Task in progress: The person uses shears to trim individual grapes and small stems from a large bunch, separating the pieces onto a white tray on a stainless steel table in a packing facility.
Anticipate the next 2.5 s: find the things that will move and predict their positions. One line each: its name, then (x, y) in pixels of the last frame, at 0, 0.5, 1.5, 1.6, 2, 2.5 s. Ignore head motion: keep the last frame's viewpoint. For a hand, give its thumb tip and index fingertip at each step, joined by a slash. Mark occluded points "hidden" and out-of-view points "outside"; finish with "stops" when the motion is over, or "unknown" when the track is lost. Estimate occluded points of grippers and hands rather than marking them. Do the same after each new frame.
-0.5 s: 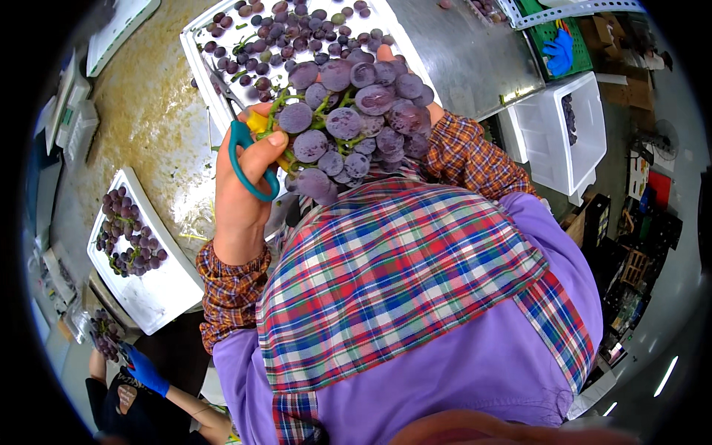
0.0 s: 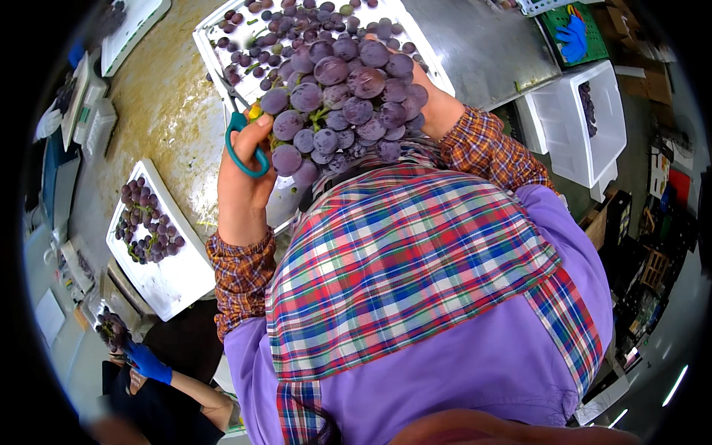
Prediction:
large bunch of purple grapes: (345, 107) (346, 91) (350, 104) (355, 106) (353, 129) (342, 132)
shears with teal and yellow handles: (241, 122) (236, 106) (230, 122) (231, 123) (236, 135) (230, 134)
left hand: (261, 118)/(267, 110) (259, 99)/(262, 82) (250, 124)/(262, 90) (254, 125)/(266, 88) (266, 135)/(271, 95) (257, 134)/(259, 102)
right hand: (374, 35)/(332, 58) (378, 34)/(338, 44) (381, 32)/(333, 55) (378, 28)/(335, 56) (441, 86)/(426, 63) (382, 151)/(387, 119)

